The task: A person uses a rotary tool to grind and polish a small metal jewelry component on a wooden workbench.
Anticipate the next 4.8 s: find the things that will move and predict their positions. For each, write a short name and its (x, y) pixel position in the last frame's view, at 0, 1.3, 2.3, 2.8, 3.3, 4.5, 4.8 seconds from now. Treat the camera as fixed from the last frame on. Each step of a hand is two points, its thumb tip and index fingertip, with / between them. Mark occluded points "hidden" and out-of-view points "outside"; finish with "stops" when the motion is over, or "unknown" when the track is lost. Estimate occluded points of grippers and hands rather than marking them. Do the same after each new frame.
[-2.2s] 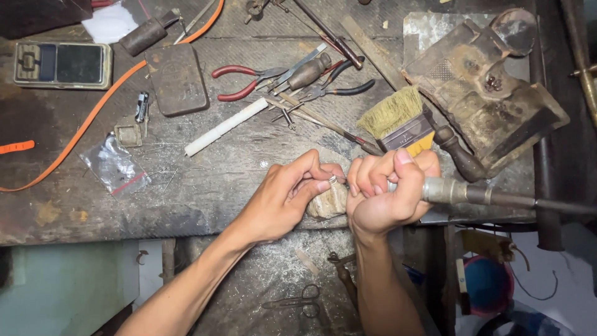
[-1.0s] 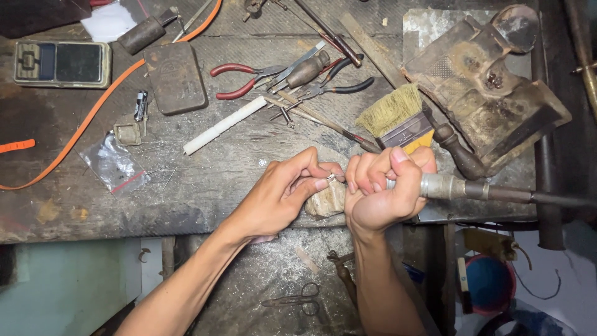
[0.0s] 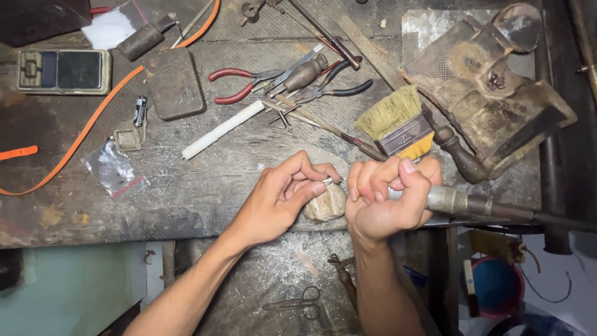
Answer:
metal rotary tool handpiece: (441, 199) (441, 196) (437, 202) (432, 199) (441, 203) (455, 207) (457, 208)
right hand: (408, 163)/(406, 189) (404, 163)/(404, 187) (402, 168)/(402, 190) (390, 165)/(394, 191) (402, 170)/(404, 189) (422, 172)/(422, 192) (425, 171)/(423, 194)

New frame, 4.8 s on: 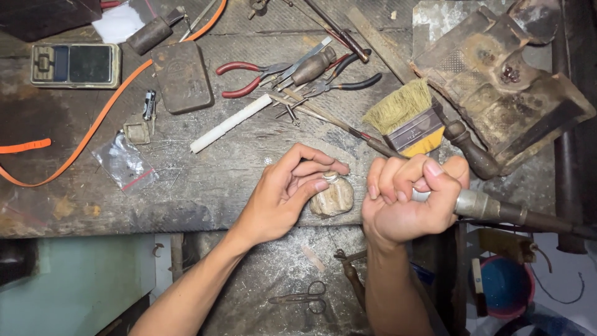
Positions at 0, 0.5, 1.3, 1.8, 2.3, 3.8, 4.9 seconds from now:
small silver ring: (330, 176) (330, 176) (321, 176) (323, 182) (309, 177) (298, 186) (333, 179)
white wax stick: (230, 123) (230, 123) (230, 123) (230, 123) (230, 123) (282, 151) (220, 122)
left hand: (325, 184)/(331, 167) (325, 184)/(330, 164) (332, 187)/(320, 163) (338, 193)/(325, 177) (316, 185)/(313, 181) (278, 166)/(277, 153) (328, 183)/(331, 182)
right hand: (435, 166)/(432, 189) (435, 164)/(436, 187) (438, 164)/(435, 188) (439, 164)/(437, 187) (445, 164)/(442, 188) (450, 150)/(432, 180) (452, 151)/(424, 182)

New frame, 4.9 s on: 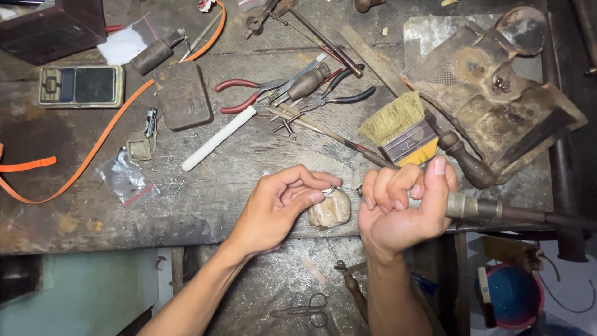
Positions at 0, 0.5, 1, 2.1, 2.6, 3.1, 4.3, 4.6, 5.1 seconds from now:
metal rotary tool handpiece: (454, 205) (445, 207) (444, 212) (444, 213) (444, 213) (443, 212) (440, 211) (441, 207) (440, 205)
left hand: (323, 195)/(326, 194) (321, 193)/(320, 195) (320, 192)/(313, 197) (322, 192)/(315, 201) (321, 190)/(311, 199) (321, 191)/(315, 197) (319, 190)/(312, 197) (322, 192)/(319, 202) (322, 190)/(317, 204)
right hand: (441, 162)/(415, 193) (431, 166)/(408, 197) (431, 173)/(411, 198) (439, 172)/(405, 205) (435, 174)/(416, 196) (428, 174)/(414, 193) (410, 175)/(401, 199) (409, 173)/(405, 196) (408, 170)/(405, 195)

